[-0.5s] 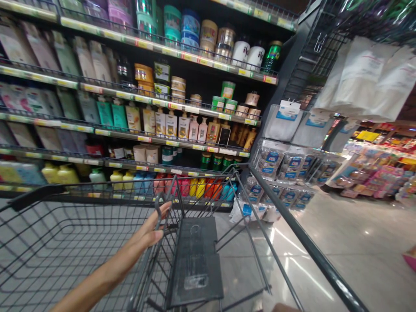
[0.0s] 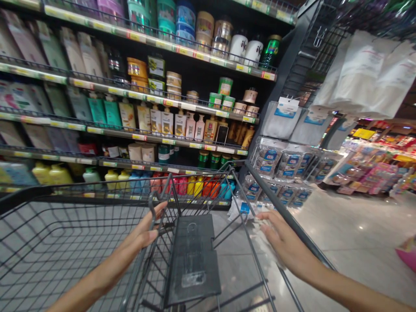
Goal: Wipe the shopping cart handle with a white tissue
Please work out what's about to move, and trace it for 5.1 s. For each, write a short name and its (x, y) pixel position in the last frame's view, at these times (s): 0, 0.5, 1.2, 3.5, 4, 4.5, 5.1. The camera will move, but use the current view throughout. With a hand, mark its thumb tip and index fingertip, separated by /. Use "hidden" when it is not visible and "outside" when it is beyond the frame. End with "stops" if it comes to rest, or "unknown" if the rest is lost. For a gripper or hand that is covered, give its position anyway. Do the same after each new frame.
white tissue: (261, 222) (243, 203) (230, 168) (339, 263) (339, 308) (238, 284) (244, 227)
dark gray wire shopping cart: (162, 251) (163, 247) (163, 240) (184, 251) (192, 252) (181, 249) (158, 242)
right hand: (261, 224)/(255, 219) (242, 198)/(240, 203) (229, 168)/(229, 169) (354, 289)/(327, 269) outside (245, 299)/(230, 286) (245, 232)/(242, 216)

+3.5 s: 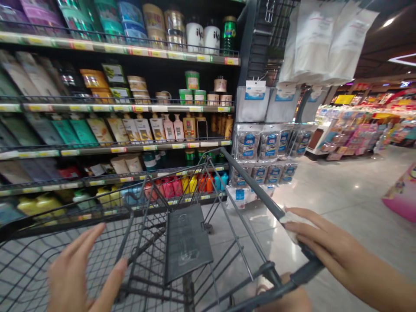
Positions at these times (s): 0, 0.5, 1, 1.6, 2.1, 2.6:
white tissue: (294, 224) (293, 260) (216, 263) (224, 213) (164, 234) (190, 217)
dark gray wire shopping cart: (156, 247) (162, 246) (158, 246) (139, 245) (146, 232) (153, 223)
right hand: (303, 243)/(285, 232) (299, 279)/(279, 267) (222, 273)/(209, 266) (227, 217)/(221, 204) (172, 238)/(161, 229) (195, 218)/(187, 212)

